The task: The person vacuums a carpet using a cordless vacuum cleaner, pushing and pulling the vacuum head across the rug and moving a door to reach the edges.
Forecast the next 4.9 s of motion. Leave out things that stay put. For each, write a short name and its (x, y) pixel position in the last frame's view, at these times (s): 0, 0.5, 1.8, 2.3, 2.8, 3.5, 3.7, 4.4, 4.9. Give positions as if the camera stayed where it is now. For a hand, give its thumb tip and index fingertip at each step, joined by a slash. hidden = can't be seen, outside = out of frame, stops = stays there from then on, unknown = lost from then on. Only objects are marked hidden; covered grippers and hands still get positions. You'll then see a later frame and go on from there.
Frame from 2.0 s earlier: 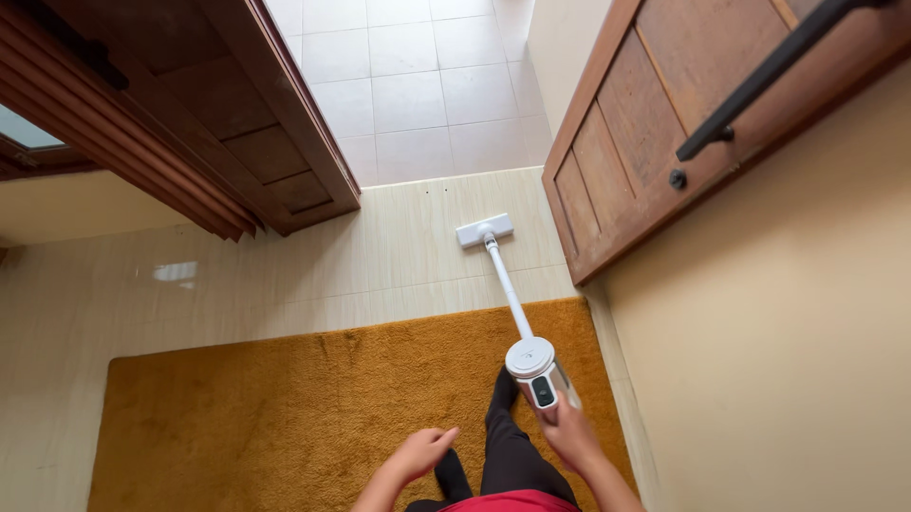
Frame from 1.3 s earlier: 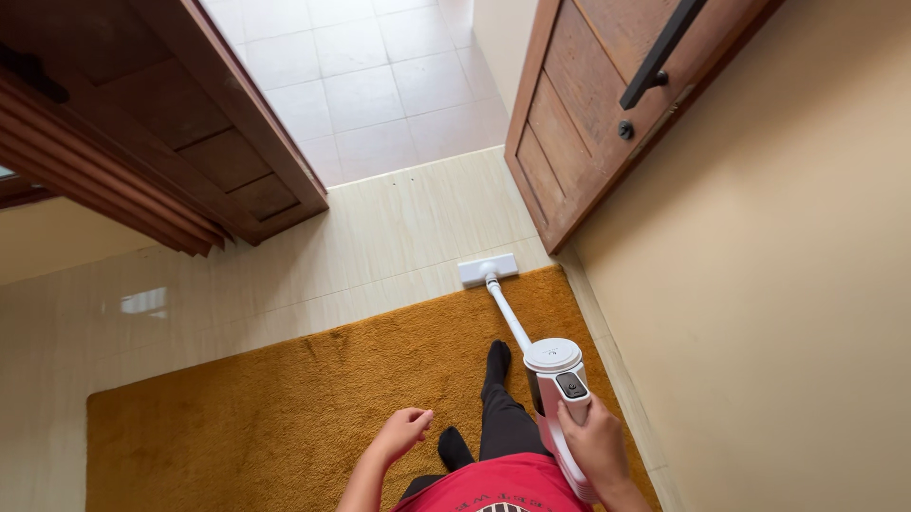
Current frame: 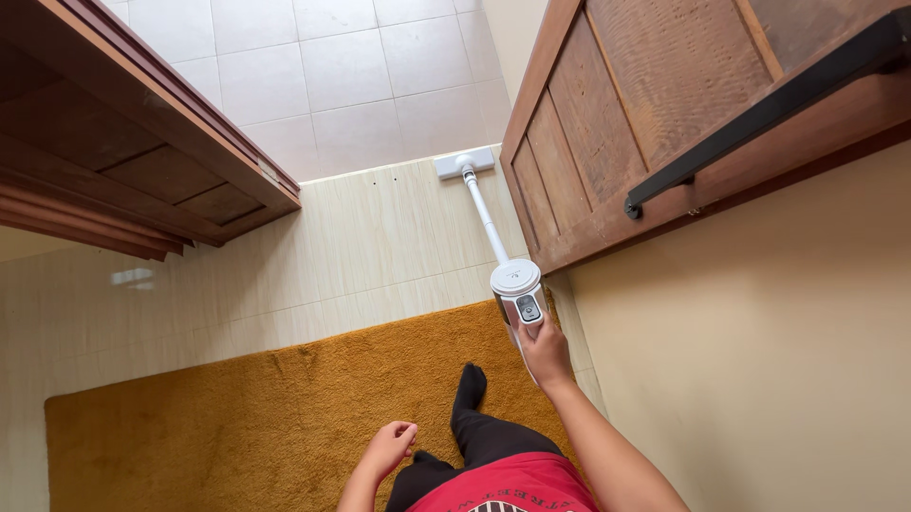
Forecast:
white cordless stick vacuum: (514, 277) (532, 359) (585, 376) (554, 273) (508, 224) (569, 308) (594, 342) (579, 331) (488, 243)
left hand: (417, 424)/(417, 427) (420, 465)/(417, 463) (453, 450)/(451, 451) (444, 421)/(445, 424) (395, 364)/(394, 368) (445, 367)/(441, 370) (466, 380)/(460, 382) (449, 402)/(446, 405) (388, 378)/(387, 382)
right hand: (520, 322)/(531, 317) (544, 411)/(555, 399) (594, 429)/(604, 422) (560, 316)/(570, 310) (510, 265)/(523, 264) (584, 361)/(594, 354) (623, 402)/(628, 388) (613, 381)/(615, 366) (513, 283)/(510, 278)

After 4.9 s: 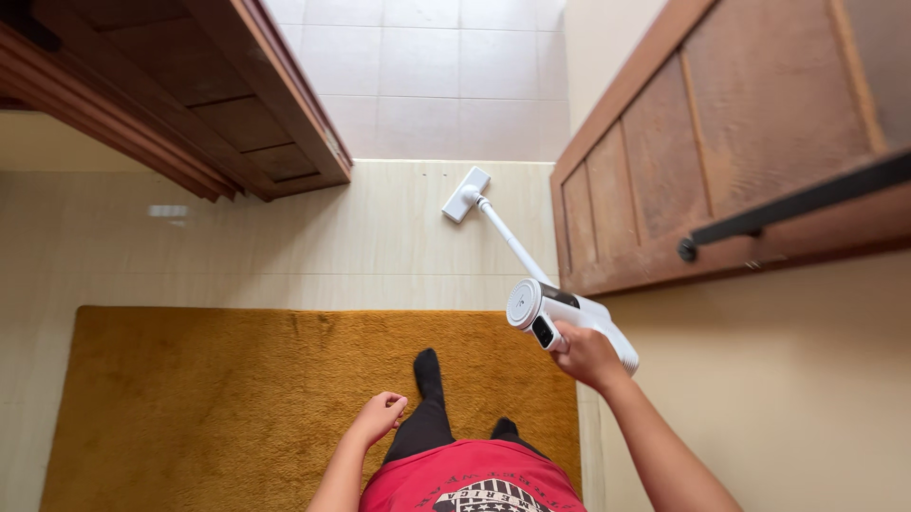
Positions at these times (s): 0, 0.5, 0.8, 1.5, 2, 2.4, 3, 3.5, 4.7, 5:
white cordless stick vacuum: (538, 300) (464, 237) (458, 244) (490, 329) (540, 420) (580, 471) (588, 426) (570, 370) (584, 312) (599, 302)
wooden door with long black handles: (705, 164) (705, 164) (705, 164) (705, 164) (705, 164) (705, 164) (705, 164) (702, 38) outside outside
left hand: (409, 396)/(406, 398) (358, 366)/(358, 371) (359, 344)/(358, 348) (402, 333)/(398, 333) (456, 386)/(452, 382) (500, 376)/(493, 375) (643, 163)/(647, 123) (753, 95)/(751, 32) (599, 54)/(589, 19) (574, 74)/(558, 44)
right hand: (554, 345)/(552, 339) (479, 273)/(475, 262) (470, 284)/(471, 272) (492, 378)/(500, 369) (540, 483)/(554, 465) outside (581, 477)/(594, 485) (555, 398)/(561, 418) (564, 350)/(576, 357) (587, 344)/(595, 351)

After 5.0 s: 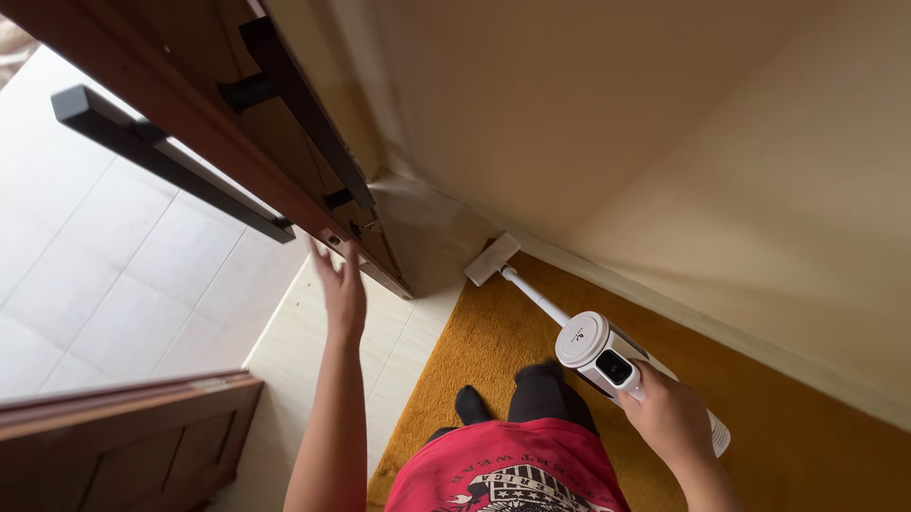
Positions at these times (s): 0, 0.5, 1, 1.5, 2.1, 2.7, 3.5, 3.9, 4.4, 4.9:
white cordless stick vacuum: (584, 340) (618, 300) (647, 260) (607, 263) (554, 316) (492, 303) (528, 362) (562, 419) (595, 453) (528, 414)
wooden door with long black handles: (235, 121) (236, 170) (239, 198) (240, 237) stops
left hand: (352, 245)/(306, 232) (336, 262)/(281, 263) (320, 279)/(274, 286) (377, 315)/(325, 328) (404, 413)/(362, 406) (407, 447)/(367, 441) (432, 480)/(399, 463) (452, 488)/(429, 465) (490, 482)/(492, 466) (487, 501)/(489, 485)
right hand: (622, 383)/(632, 379) (667, 338)/(672, 319) (709, 285)/(713, 268) (663, 290)/(663, 271) (601, 347)/(602, 334) (532, 326)/(533, 316) (566, 396)/(571, 379) (604, 463)/(609, 447) (641, 503)/(647, 483) (562, 460)/(571, 445)

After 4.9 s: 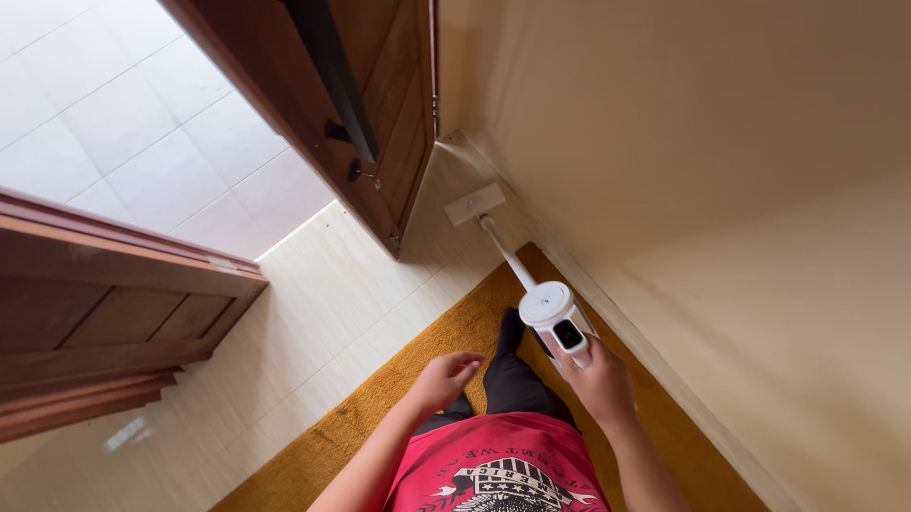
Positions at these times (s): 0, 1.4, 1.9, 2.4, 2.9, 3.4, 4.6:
white cordless stick vacuum: (545, 304) (447, 372) (430, 498) outside (368, 484) (373, 371) (268, 415)
left hand: (478, 366)/(482, 359) (453, 428)/(450, 417) outside outside outside (354, 415)/(351, 411) (239, 473)/(237, 473)
right hand: (562, 350)/(574, 344) (493, 487)/(497, 462) outside outside outside outside outside

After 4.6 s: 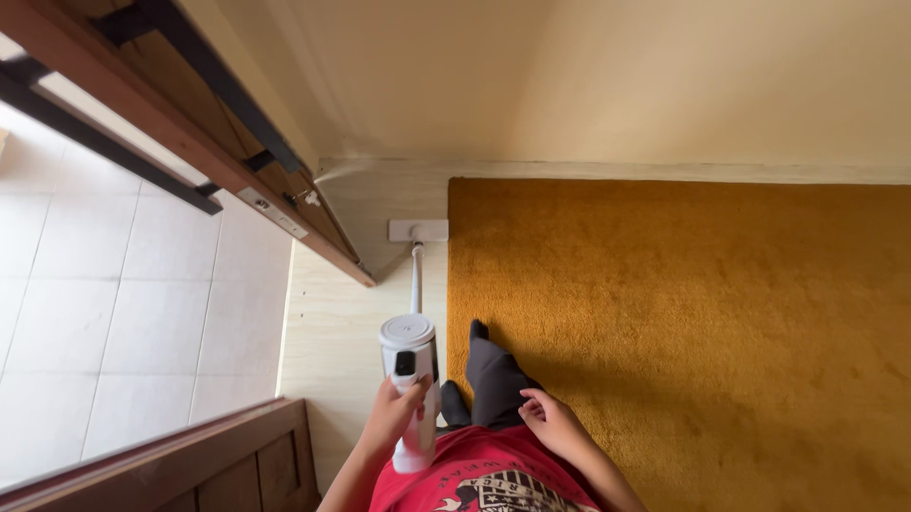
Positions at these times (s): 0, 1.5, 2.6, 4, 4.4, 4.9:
white cordless stick vacuum: (407, 333) (422, 290) (417, 194) (393, 116) (423, 128) (434, 120)
left hand: (428, 378)/(427, 386) (450, 333)/(446, 330) (388, 275)/(386, 274) (385, 226)/(383, 232) (396, 215)/(393, 221) (400, 218)/(396, 225)
right hand: (520, 412)/(521, 394) (441, 351)/(446, 337) (467, 218)/(453, 201) (438, 118)/(421, 113) (470, 137)/(451, 128) (487, 128)/(470, 119)

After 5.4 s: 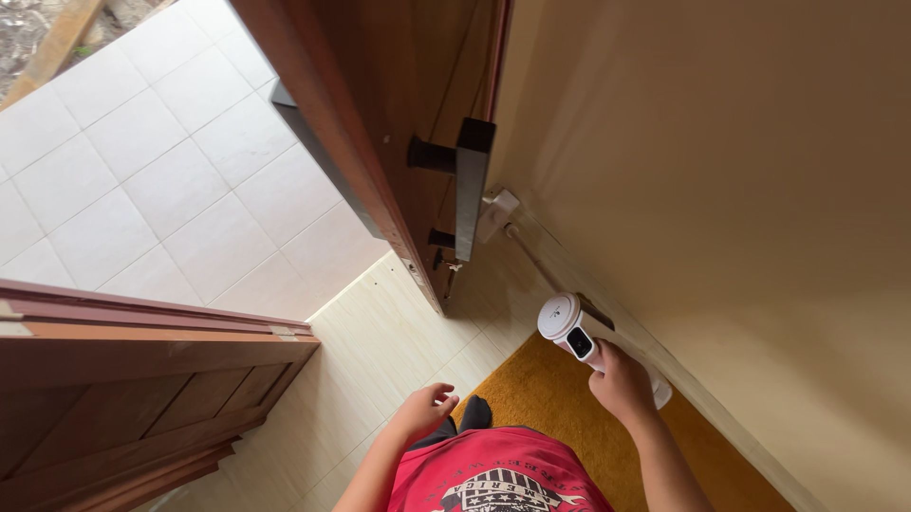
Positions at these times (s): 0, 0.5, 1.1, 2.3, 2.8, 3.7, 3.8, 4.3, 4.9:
white cordless stick vacuum: (562, 316) (562, 314) (553, 372) (428, 470) (451, 407) outside outside (448, 461) (470, 506)
wooden door with long black handles: (399, 121) (399, 121) (399, 121) (399, 121) (399, 121) (399, 121) (399, 121) (399, 121) (371, 79)
left hand: (455, 398)/(450, 388) (461, 399)/(455, 389) (444, 347)/(421, 313) (329, 367)/(346, 341) (327, 382)/(341, 353) (359, 404)/(370, 389) (360, 406)/(371, 390) (343, 371)/(351, 348) (322, 283)/(295, 228)
right hand: (602, 371)/(593, 340) (604, 364)/(593, 337) (580, 438)/(578, 416) outside (417, 446)/(438, 446) outside outside outside outside

